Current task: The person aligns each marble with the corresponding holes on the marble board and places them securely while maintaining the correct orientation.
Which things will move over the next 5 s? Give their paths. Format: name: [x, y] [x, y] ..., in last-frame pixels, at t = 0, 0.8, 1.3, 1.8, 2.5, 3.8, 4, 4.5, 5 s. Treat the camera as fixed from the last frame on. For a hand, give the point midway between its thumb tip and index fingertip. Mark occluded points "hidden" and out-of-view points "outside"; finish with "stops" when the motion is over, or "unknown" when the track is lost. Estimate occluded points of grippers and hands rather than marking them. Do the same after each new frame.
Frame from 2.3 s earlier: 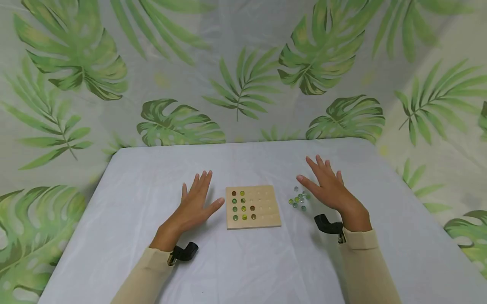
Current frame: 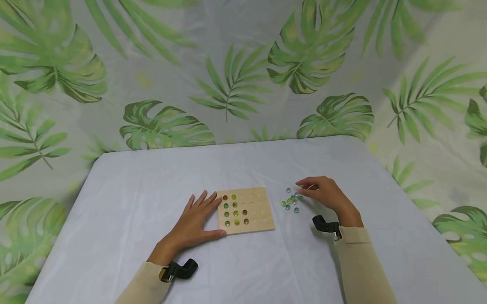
clear glass marble: [297, 193] [297, 193] [297, 193] [295, 193] [295, 193] [274, 186] [268, 186] [258, 190] [248, 192]
right hand: [301, 187] [301, 191] [300, 191] [298, 193] [298, 192] [277, 185] [272, 185] [262, 188] [252, 191]

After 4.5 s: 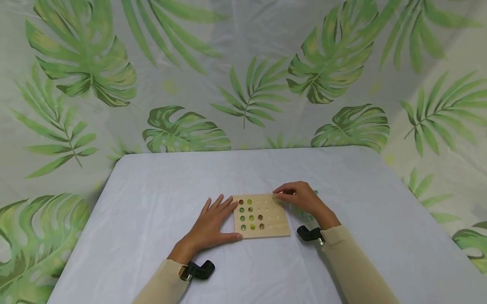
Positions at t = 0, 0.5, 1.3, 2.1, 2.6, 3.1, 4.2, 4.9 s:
clear glass marble: [274, 195] [265, 197] [258, 200] stops
right hand: [277, 194] [267, 196] [259, 199] [260, 201] [261, 200] [263, 199] [292, 186] [302, 191]

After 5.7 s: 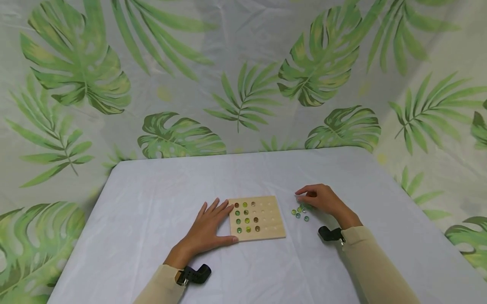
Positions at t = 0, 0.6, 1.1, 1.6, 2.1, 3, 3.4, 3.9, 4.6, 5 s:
clear glass marble: [298, 197] [298, 197] [298, 197] [297, 198] [297, 198] [282, 194] [274, 196] [267, 197] [260, 201] [260, 201]
right hand: [300, 197] [299, 196] [299, 198] [299, 198] [299, 198] [286, 193] [278, 196] [270, 198] [263, 201] [262, 201]

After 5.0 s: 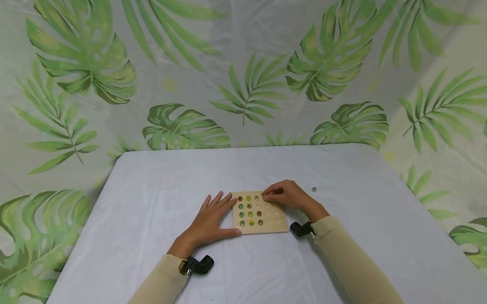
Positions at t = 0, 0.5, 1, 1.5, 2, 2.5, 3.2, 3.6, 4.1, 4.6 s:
right hand: [267, 196] [267, 196] [267, 196] [267, 196] [267, 195] [276, 194] [295, 194] [303, 198] [311, 200] [312, 204]

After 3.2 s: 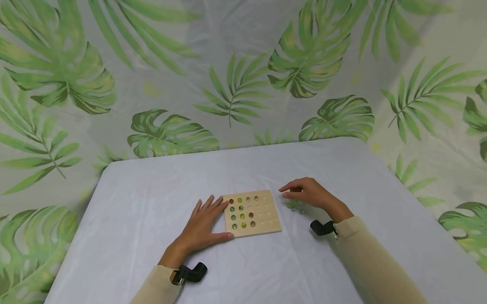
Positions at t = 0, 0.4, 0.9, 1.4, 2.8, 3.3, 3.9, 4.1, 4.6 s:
clear greenish glass marble: hidden hidden [298, 199] [298, 199] [298, 199] [298, 198] [298, 195] [296, 193] [285, 190]
right hand: [285, 193] [293, 195] [301, 198] [302, 201] [302, 202] [302, 199] [301, 195] [299, 193] [288, 191]

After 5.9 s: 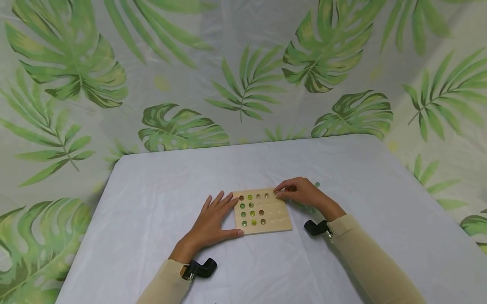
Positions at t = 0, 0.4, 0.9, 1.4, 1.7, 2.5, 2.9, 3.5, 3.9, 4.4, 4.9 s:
right hand: [278, 193] [278, 193] [278, 193] [278, 193] [277, 193] [278, 191] [282, 190] [293, 191] [296, 197] [299, 203] [301, 207]

